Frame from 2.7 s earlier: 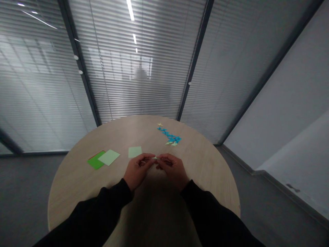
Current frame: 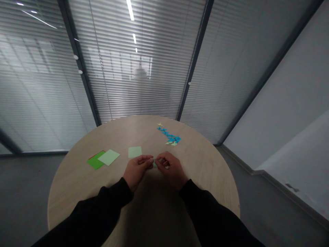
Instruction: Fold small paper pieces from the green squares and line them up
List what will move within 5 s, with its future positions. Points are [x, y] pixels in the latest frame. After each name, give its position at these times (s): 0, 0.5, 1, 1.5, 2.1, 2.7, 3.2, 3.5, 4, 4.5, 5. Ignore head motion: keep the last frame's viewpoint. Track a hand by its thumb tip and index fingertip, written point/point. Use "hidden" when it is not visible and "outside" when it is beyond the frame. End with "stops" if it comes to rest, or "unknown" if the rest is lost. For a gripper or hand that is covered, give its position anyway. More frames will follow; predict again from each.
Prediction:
small light green folded paper: [155, 163] [155, 162] [155, 162] [155, 162] [156, 164] [155, 161] [156, 161] [156, 159] [156, 156] stops
right hand: [157, 162]/[157, 161] [158, 163]/[153, 163] [158, 165]/[153, 164] [159, 165]/[155, 166] [158, 159]/[158, 157] [155, 162]/[156, 166] [153, 164]/[158, 169] [155, 161]/[156, 166] [157, 160]/[156, 159] [158, 161]/[156, 160] [159, 158]/[160, 159]

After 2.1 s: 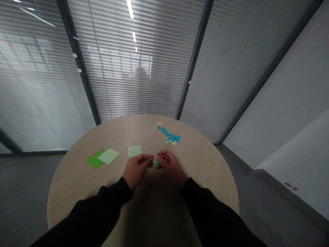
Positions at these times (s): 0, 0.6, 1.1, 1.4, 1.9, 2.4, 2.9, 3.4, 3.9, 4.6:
small light green folded paper: [155, 163] [155, 159] [156, 160] [156, 158] [155, 155] stops
right hand: [157, 158]/[158, 156] [155, 160]/[155, 164] [153, 163]/[158, 168] [155, 160]/[156, 165] [157, 159]/[156, 158] [157, 159]/[156, 159] [159, 157]/[160, 158] [159, 157]/[160, 158] [158, 157]/[159, 158] [158, 157]/[160, 153]

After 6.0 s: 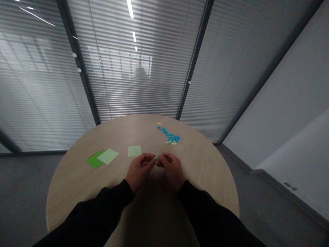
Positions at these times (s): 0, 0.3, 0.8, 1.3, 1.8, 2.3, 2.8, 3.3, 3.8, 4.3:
left hand: [157, 160]/[155, 158] [155, 159]/[154, 157] [155, 158]/[154, 158] [155, 158]/[155, 157] [155, 159]/[153, 165] [156, 162]/[153, 168] [156, 161]/[156, 169] [154, 160]/[153, 169] [152, 158]/[153, 165] [155, 160]/[155, 164]
right hand: [159, 155]/[159, 158] [158, 155]/[158, 158] [158, 155]/[158, 157] [159, 156]/[161, 155] [155, 158]/[155, 158] [155, 159]/[154, 163] [156, 159]/[157, 165] [155, 159]/[156, 165] [158, 158]/[159, 151] [157, 161]/[158, 157]

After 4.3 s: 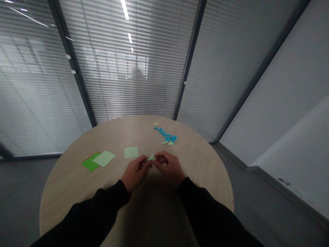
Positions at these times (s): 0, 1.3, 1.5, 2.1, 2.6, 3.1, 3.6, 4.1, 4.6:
right hand: [153, 162]/[154, 157] [153, 163]/[151, 163] [154, 161]/[153, 162] [154, 161]/[153, 162] [150, 164]/[149, 160] [153, 162]/[150, 163] [153, 163]/[152, 160] [153, 164]/[153, 161] [153, 162]/[153, 164]

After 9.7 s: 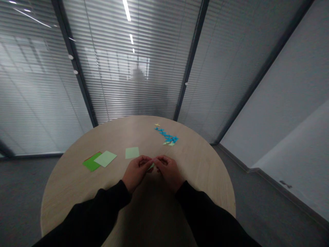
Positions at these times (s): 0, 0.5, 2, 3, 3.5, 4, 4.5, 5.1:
left hand: [155, 161]/[153, 162] [154, 160]/[152, 159] [153, 159]/[152, 160] [156, 165]/[154, 160] [157, 166]/[155, 162] [156, 164]/[154, 161] [155, 167]/[160, 166] [156, 163]/[153, 160]

